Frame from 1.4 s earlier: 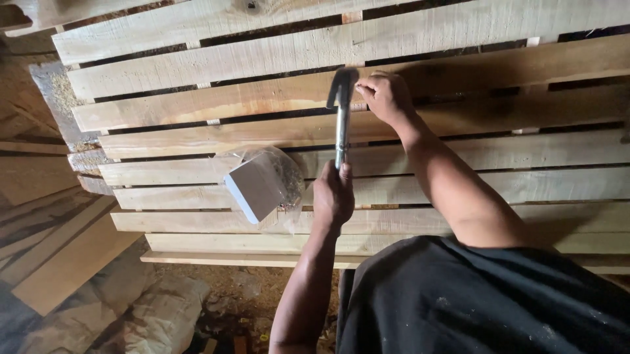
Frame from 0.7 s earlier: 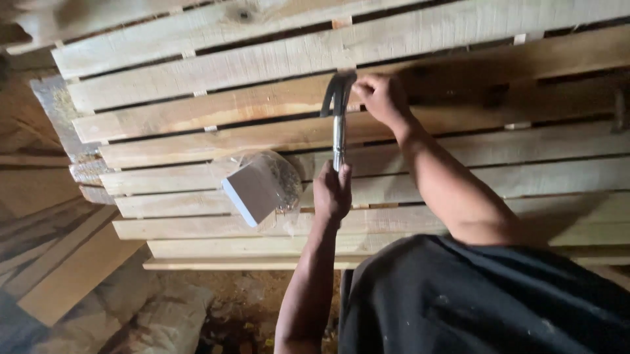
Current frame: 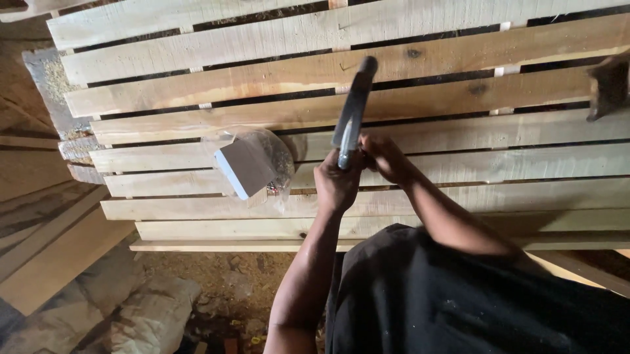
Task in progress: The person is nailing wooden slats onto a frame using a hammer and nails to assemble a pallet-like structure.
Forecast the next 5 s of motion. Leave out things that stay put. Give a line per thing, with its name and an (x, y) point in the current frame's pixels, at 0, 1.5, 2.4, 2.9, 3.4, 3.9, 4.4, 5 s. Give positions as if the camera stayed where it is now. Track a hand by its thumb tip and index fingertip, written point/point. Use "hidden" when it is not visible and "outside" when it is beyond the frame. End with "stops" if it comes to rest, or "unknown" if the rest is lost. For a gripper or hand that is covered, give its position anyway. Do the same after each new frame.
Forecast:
claw hammer: (350, 126) (336, 141) (350, 171) (336, 178) (328, 187) (341, 181) (343, 192) (339, 219)
thin metal nail: hidden hidden hidden (352, 202) (344, 152) (352, 148) hidden hidden
left hand: (359, 155)/(356, 165) (338, 171)/(336, 182) (363, 200)/(364, 201) (354, 204)/(352, 207) (331, 207)/(333, 218) (341, 206)/(339, 213) (357, 218)/(351, 222) (351, 248)/(347, 251)
right hand: (363, 145)/(354, 158) (349, 113)/(351, 113) (348, 195)/(332, 182) (354, 201)/(354, 197) (344, 147)/(344, 148) (353, 149)/(356, 155) (363, 183)/(358, 162) (352, 233)/(347, 245)

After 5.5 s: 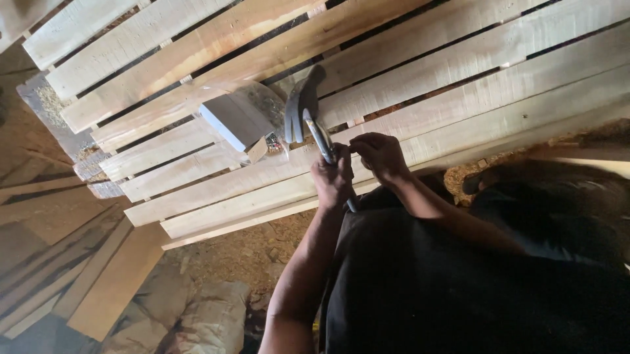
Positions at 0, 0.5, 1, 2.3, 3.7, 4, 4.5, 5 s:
claw hammer: (317, 133) (320, 150) (339, 138) (452, 151) (348, 180) (357, 177) (358, 178) (352, 175)
thin metal nail: (349, 148) (352, 101) (353, 106) (351, 99) stops
left hand: (343, 153)/(345, 158) (332, 169)/(328, 182) (339, 155)/(339, 167) (460, 175)/(449, 185) (355, 200)/(354, 209) (359, 202)/(356, 207) (363, 198)/(360, 205) (364, 196)/(360, 201)
right hand: (354, 141)/(352, 140) (350, 99)/(351, 99) (351, 105)/(352, 110) (456, 155)/(426, 140) (361, 145)/(359, 142) (365, 144)/(364, 145) (367, 141)/(368, 144) (376, 138)/(371, 130)

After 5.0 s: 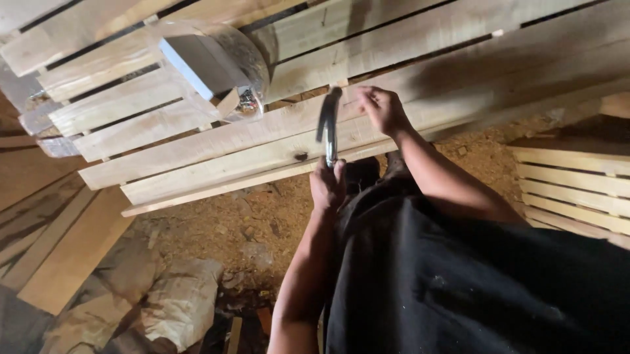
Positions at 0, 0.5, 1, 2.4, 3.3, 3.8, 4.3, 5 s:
claw hammer: (331, 138) (380, 113) outside outside outside outside outside outside
left hand: (342, 160)/(338, 166) (396, 148)/(391, 148) (508, 40)/(495, 57) outside outside outside outside outside
right hand: (360, 100)/(355, 92) (407, 127)/(384, 86) (479, 68)/(479, 71) outside outside outside outside outside

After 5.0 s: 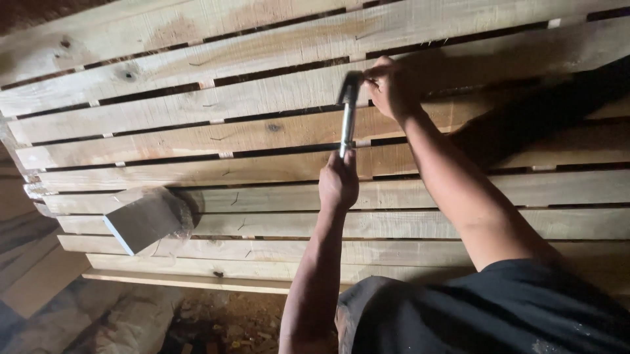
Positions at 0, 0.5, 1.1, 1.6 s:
claw hammer: (346, 123) (358, 150) (361, 162) (335, 183)
thin metal nail: hidden hidden (377, 195) (362, 126)
left hand: (351, 153)/(350, 167) (382, 187)/(377, 175) (380, 202)/(376, 207) (351, 208)/(348, 218)
right hand: (366, 81)/(369, 85) (418, 143)/(399, 113) (382, 197)/(379, 201) (362, 126)/(366, 126)

